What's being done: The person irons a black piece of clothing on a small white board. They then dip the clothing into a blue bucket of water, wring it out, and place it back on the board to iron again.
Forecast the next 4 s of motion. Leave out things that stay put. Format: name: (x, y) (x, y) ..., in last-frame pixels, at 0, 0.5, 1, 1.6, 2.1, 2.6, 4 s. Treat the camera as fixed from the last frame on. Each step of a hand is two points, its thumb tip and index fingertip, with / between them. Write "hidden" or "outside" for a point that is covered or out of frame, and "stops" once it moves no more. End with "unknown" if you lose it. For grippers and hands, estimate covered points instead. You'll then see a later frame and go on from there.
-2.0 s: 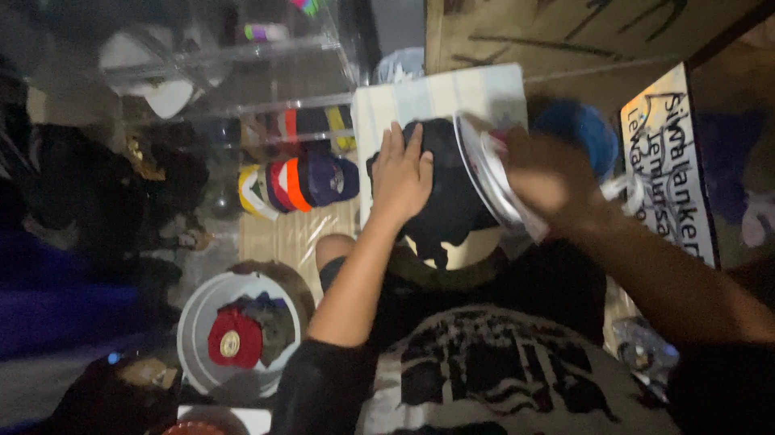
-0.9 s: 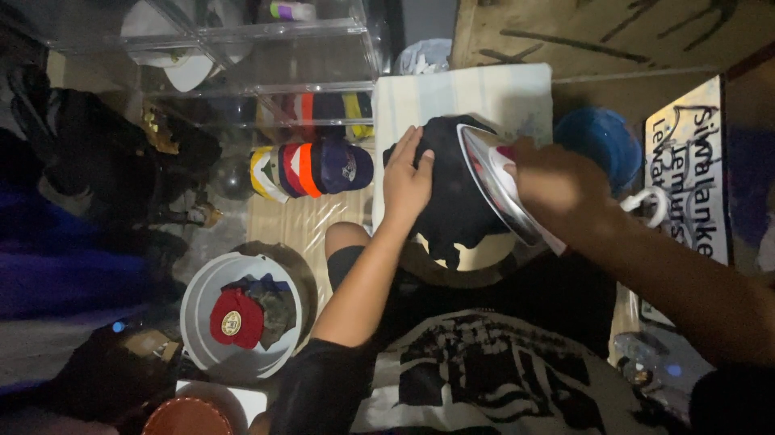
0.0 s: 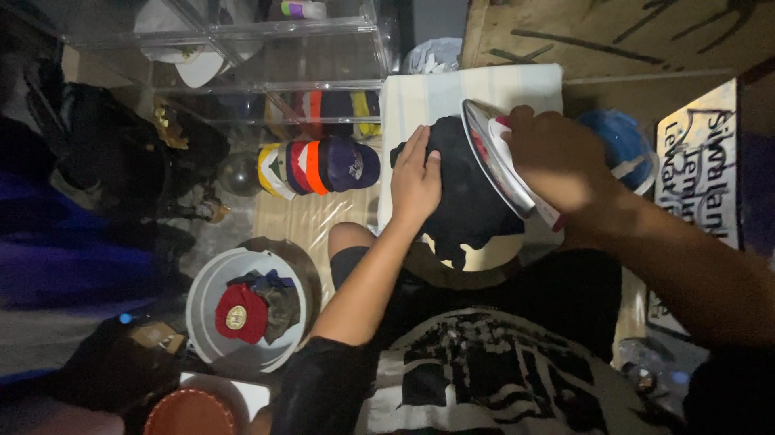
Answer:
white and pink clothes iron: (506, 163) (513, 171) (523, 182) (491, 210) (494, 195) (499, 179) (487, 142)
left hand: (433, 151)/(425, 126) (429, 150)/(426, 127) (433, 153)/(432, 128) (431, 151)/(435, 124) (431, 152)/(435, 127) (430, 151)/(433, 127) (399, 188)/(405, 162)
right hand: (502, 133)/(519, 131) (518, 147)/(533, 152) (542, 176)/(571, 165) (481, 202)/(494, 195) (486, 190)/(508, 178) (507, 212)/(522, 182) (466, 119)/(512, 108)

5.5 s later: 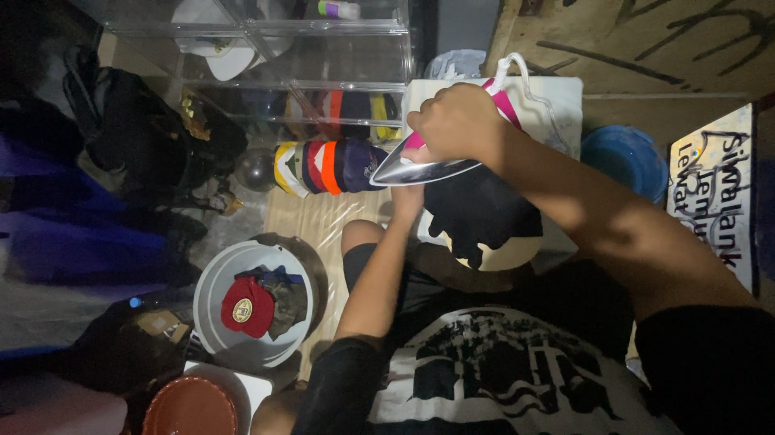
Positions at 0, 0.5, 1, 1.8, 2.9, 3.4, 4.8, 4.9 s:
white and pink clothes iron: (436, 151) (452, 132) (533, 178) (505, 142) (552, 218) (560, 164) (588, 185) (585, 184)
black cloth: (481, 205) (481, 205) (481, 205) (481, 205) (481, 205) (495, 178) (526, 178) (515, 164)
cream baseball cap: (506, 254) (506, 254) (506, 254) (506, 254) (506, 254) (542, 231) hidden hidden
left hand: (420, 169)/(422, 172) (421, 170)/(416, 185) (422, 170)/(420, 185) (422, 173)/(416, 190) (431, 165)/(438, 140) (442, 191)/(427, 160) (458, 170)/(454, 135) (446, 169)/(448, 134)
right hand: (407, 154)/(428, 129) (414, 134)/(448, 109) (520, 148)/(548, 153) (482, 114)/(516, 105) (563, 206)/(583, 204) (565, 132)/(573, 135) (573, 162)/(605, 170) (582, 157)/(612, 171)

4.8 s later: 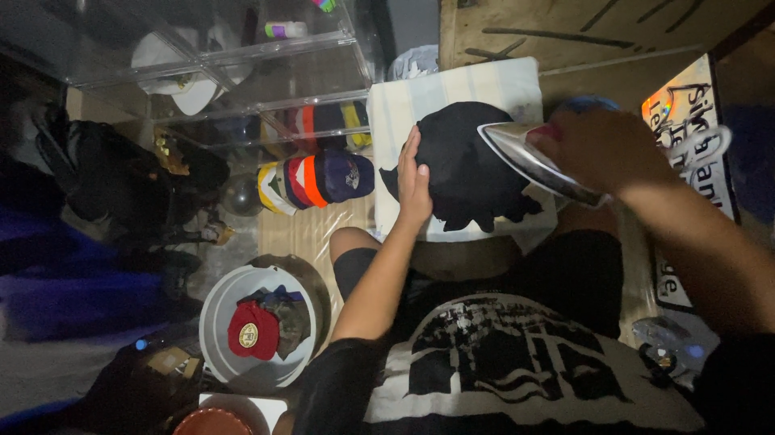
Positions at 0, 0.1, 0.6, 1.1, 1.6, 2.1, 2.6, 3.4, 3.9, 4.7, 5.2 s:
white and pink clothes iron: (545, 163) (542, 163) (517, 173) (503, 166) (500, 167) (523, 163) (502, 167) (541, 156) (494, 117) (471, 120) (492, 135)
black cloth: (465, 169) (449, 159) stops
left hand: (420, 168)/(413, 135) (408, 169)/(407, 135) (397, 159)/(414, 137) (373, 174)/(385, 160) (412, 194)/(412, 178) stops
right hand: (526, 143)/(560, 146) (532, 138)/(566, 146) (508, 172)/(541, 168) (490, 169)/(501, 160) (486, 180)/(496, 157) (511, 177)/(536, 172) (491, 181)/(508, 161) (528, 162)/(566, 147) (469, 83)/(508, 80) (445, 91)/(486, 94) (464, 107)/(508, 99)

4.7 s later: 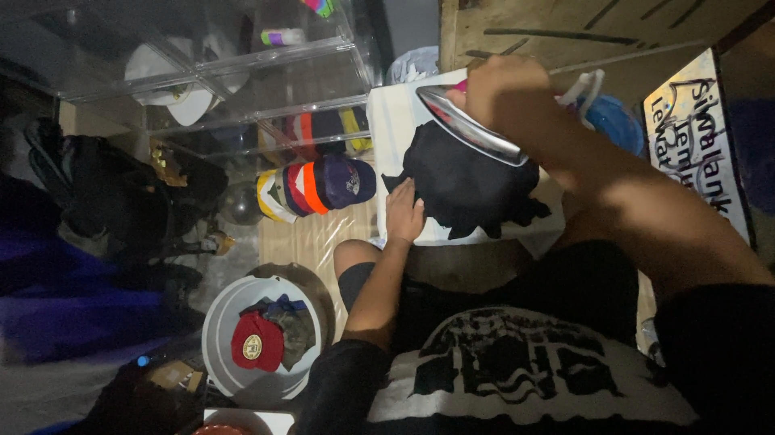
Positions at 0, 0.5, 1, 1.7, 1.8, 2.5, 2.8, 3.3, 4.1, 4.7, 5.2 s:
white and pink clothes iron: (475, 121) (498, 137) (541, 199) (455, 188) (443, 184) (550, 204) (598, 105) (519, 63) (520, 72) stops
black cloth: (466, 181) (466, 181) (466, 181) (466, 181) (466, 181) (466, 181) (466, 181) (466, 181) (490, 166) (516, 184) (581, 261)
left hand: (420, 198)/(416, 180) (418, 197)/(414, 181) (419, 199)/(416, 180) (420, 198)/(417, 183) (420, 198)/(420, 190) (420, 196)/(416, 183) (420, 195)/(413, 177) (419, 197)/(413, 181) (417, 219)/(414, 206) (446, 229)/(418, 197) (344, 120)/(346, 109)
right hand: (448, 92)/(489, 93) (468, 109)/(514, 99) (529, 198)/(557, 190) (433, 187)/(463, 174) (418, 179)/(446, 170) (517, 186)/(558, 187) (603, 99)/(642, 84) (532, 59)/(545, 47) (517, 123)/(506, 122) (554, 197)/(550, 193) (640, 85)/(627, 82)

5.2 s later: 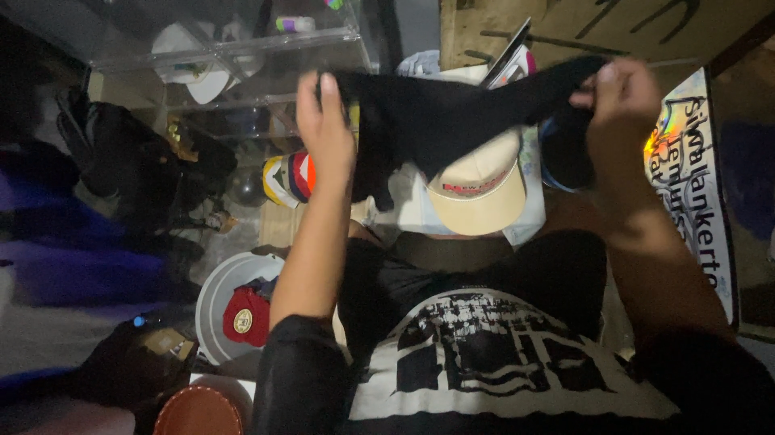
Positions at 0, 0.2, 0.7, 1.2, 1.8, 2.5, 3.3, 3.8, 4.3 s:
black cloth: (436, 118) (469, 43) (640, 108) outside outside (668, 106) (713, 59) (690, 74) (705, 73)
left hand: (332, 86)/(337, 79) (377, 32)/(371, 9) (575, 195)/(595, 63) (707, 114)/(729, 70) (655, 156)/(680, 138) (620, 123)/(635, 100) (619, 94)/(585, 116) (597, 108)/(586, 127) (605, 113)/(592, 114)
right hand: (602, 78)/(592, 76) (616, 49)/(616, 27) (729, 125)/(750, 94) (719, 169)/(738, 138) (668, 138)/(675, 127) (606, 145)/(610, 139) (606, 117)/(616, 116) (620, 110)/(611, 118) (623, 118)/(612, 117)

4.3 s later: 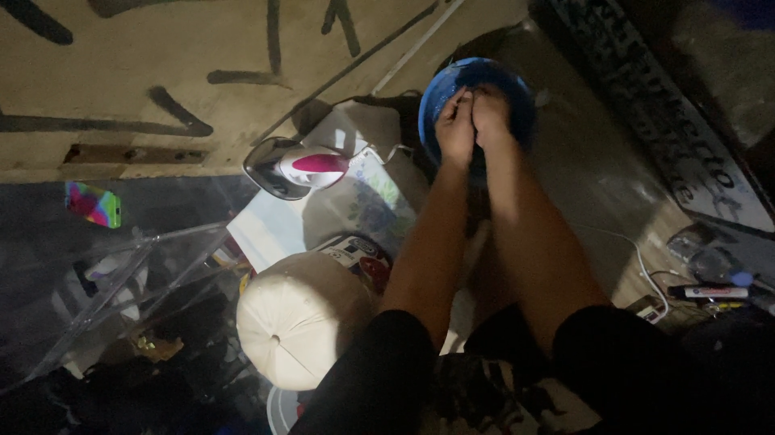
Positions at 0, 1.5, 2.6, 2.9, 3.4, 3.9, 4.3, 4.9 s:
black cloth: (472, 106) (455, 105) (460, 97) (447, 114) (450, 127) (452, 109) (457, 105) (453, 95)
left hand: (455, 95)/(447, 94) (457, 101)/(452, 102) (450, 92)/(457, 100) (419, 96)/(439, 105) (421, 101)/(424, 108) (431, 94)/(429, 82) (454, 113)/(442, 97) (473, 120)/(417, 68)
right hand: (474, 94)/(466, 92) (454, 96)/(459, 99) (466, 88)/(463, 90) (444, 89)/(464, 89) (435, 101)/(470, 95) (461, 59)/(463, 69) (483, 49)/(497, 38) (473, 46)/(466, 52)

